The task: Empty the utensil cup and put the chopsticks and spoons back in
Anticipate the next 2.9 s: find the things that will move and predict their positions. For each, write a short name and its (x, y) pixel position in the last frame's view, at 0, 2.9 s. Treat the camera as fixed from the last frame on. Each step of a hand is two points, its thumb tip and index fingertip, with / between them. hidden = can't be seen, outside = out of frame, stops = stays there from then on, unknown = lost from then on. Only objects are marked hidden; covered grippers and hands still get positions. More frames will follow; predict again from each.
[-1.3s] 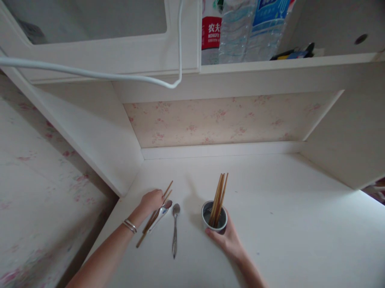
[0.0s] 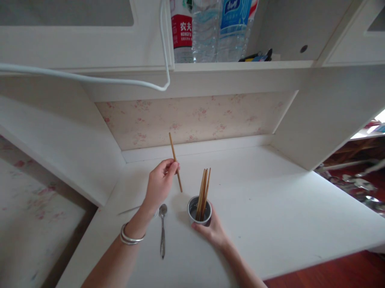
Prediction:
left hand: (176, 164)/(176, 163) (196, 208)/(197, 188)

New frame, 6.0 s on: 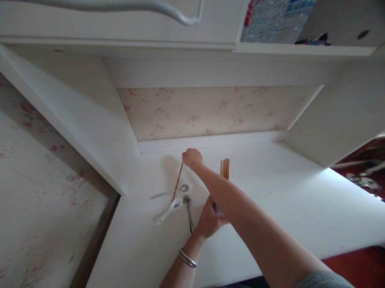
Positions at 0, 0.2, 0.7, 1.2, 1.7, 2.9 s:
metal utensil cup: (219, 209) (219, 206) (225, 204) stops
bunch of wooden chopsticks: (224, 173) (223, 171) (222, 185) stops
wooden chopstick: hidden (180, 176) (203, 147) (247, 177) (228, 184) hidden
short metal spoon: (189, 215) (189, 215) (189, 215) (189, 215) (189, 215) (196, 228)
left hand: (236, 218)/(226, 195) (234, 218)/(225, 196) (236, 217)/(222, 192) (237, 217)/(223, 193) (235, 217)/(223, 191) (198, 219)/(194, 223)

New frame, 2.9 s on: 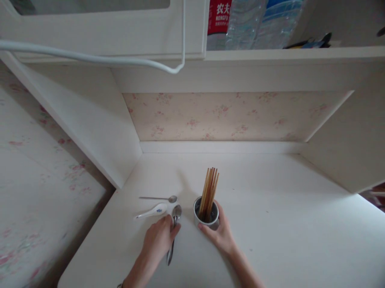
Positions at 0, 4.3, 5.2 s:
short metal spoon: (173, 232) (198, 204) hidden
long thin metal spoon: (158, 198) (214, 200) hidden
white ceramic spoon: (152, 212) (152, 212) (160, 206)
left hand: (176, 224)/(172, 227) (212, 225)/(206, 201) (164, 207)/(167, 203)
right hand: (201, 223)/(211, 200) (213, 201)/(217, 202) unknown

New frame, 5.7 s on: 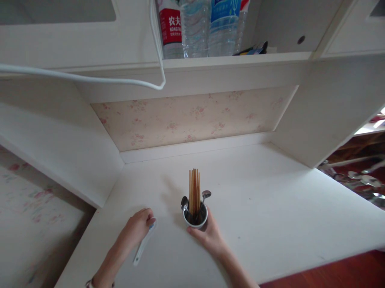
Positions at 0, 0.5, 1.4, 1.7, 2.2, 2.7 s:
metal utensil cup: hidden (196, 218) (201, 214) (228, 188) (242, 178) (241, 177)
bunch of wooden chopsticks: hidden (194, 193) (202, 187) (235, 165) (251, 157) (252, 156)
short metal spoon: hidden (187, 204) (191, 205) (221, 176) (237, 166) (237, 164)
long thin metal spoon: hidden (202, 202) (209, 200) (239, 179) (254, 168) (255, 169)
white ceramic spoon: (144, 241) (179, 197) (198, 210) (226, 182) (240, 171) (240, 171)
left hand: (152, 217)/(151, 222) (172, 183)/(169, 183) (172, 209)/(169, 206) (176, 217)/(168, 227) (177, 222)/(168, 231) (177, 221)/(168, 229)

